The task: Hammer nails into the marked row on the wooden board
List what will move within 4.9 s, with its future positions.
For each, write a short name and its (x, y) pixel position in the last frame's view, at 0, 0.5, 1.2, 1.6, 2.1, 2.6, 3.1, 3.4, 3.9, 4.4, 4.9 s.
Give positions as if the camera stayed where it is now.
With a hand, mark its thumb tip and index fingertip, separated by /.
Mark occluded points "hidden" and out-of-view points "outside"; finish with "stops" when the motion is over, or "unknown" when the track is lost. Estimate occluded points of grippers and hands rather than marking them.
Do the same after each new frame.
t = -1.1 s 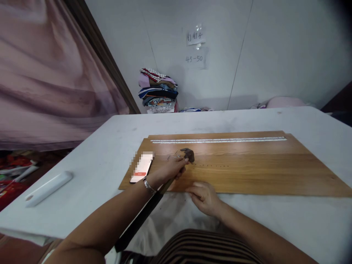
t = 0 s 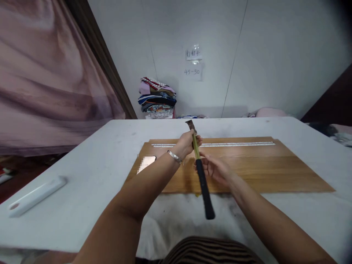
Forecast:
claw hammer with yellow and black handle: (199, 163) (224, 179) (223, 200) (218, 200) stops
right hand: (204, 156)/(198, 155) (204, 159)/(206, 159) (200, 177)/(206, 179) stops

